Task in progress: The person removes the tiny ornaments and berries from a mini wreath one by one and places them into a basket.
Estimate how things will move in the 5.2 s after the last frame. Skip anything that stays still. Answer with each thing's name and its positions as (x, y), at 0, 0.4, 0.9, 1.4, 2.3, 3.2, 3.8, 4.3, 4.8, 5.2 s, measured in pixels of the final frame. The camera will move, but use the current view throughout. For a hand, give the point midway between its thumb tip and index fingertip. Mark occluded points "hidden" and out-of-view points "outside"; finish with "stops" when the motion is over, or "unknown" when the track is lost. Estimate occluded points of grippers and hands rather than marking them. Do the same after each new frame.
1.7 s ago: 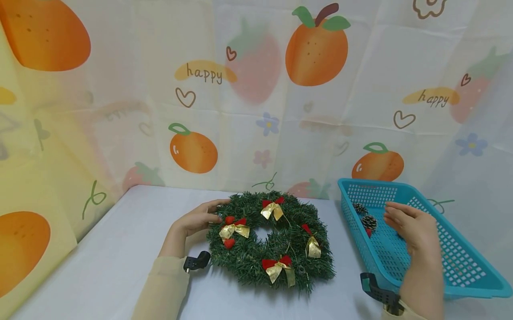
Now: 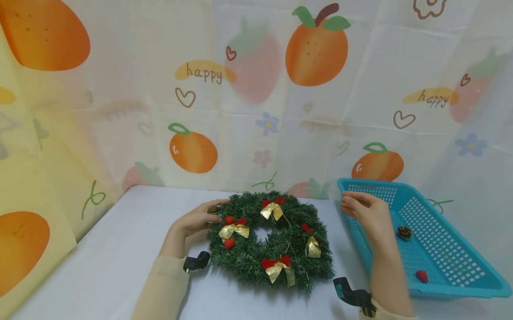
right hand: (338, 194) (313, 197) (283, 205) (261, 207) (225, 226) (224, 239) (224, 244) (223, 243) (224, 238) (227, 234)

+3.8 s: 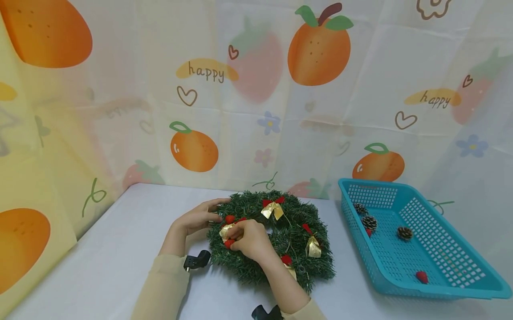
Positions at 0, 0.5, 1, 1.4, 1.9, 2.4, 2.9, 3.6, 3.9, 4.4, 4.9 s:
small red berry ornament: (228, 244) (229, 242) (229, 238) (233, 234) (238, 227) (252, 216) (268, 207) (298, 198) (310, 197) (331, 196) (354, 200)
right hand: (224, 243) (224, 242) (225, 237) (228, 233) (234, 226) (247, 214) (264, 205) (296, 196) (307, 195) (328, 194) (349, 197)

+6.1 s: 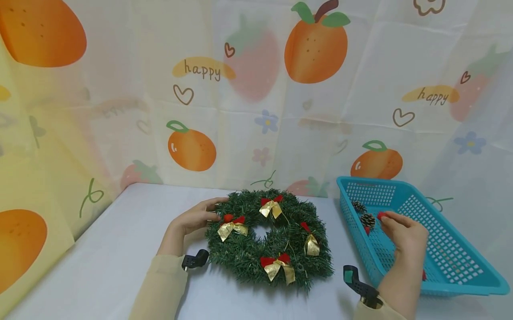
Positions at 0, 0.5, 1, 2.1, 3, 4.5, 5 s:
right hand: (376, 212) (382, 215) (382, 214) (366, 206) (337, 196) (252, 180) (230, 185)

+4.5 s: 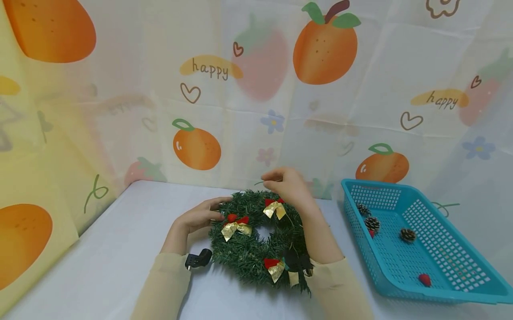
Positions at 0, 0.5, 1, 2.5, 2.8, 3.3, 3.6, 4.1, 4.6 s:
right hand: (257, 181) (235, 185) (230, 194) (228, 210) (228, 213) (228, 215) (227, 216) (227, 214) (229, 209)

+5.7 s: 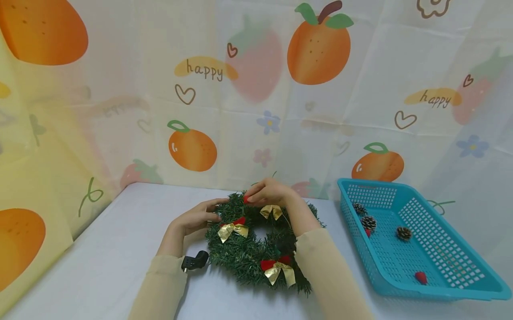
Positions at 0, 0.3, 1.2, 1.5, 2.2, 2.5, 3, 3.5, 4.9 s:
small red berry ornament: (246, 200) (253, 195) (255, 229) (255, 229) (255, 229) (255, 229) (255, 229) (255, 229) hidden
right hand: (242, 197) (250, 192) (268, 194) (259, 204) (253, 217) (253, 218) (252, 220) (251, 222) (251, 229)

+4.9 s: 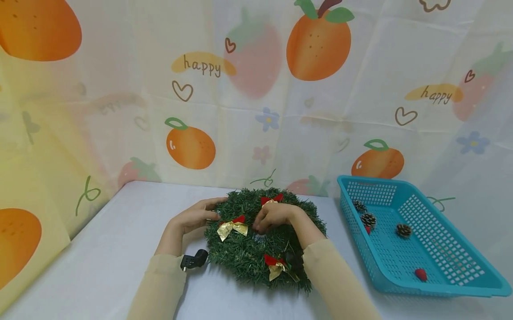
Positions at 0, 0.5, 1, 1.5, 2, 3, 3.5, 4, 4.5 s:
small red berry ornament: hidden hidden (255, 224) (259, 208) (272, 195) (318, 183) (347, 184) (362, 191) (368, 198)
right hand: (251, 228) (251, 226) (251, 221) (259, 206) (272, 196) (322, 183) (351, 184) (364, 189) (369, 194)

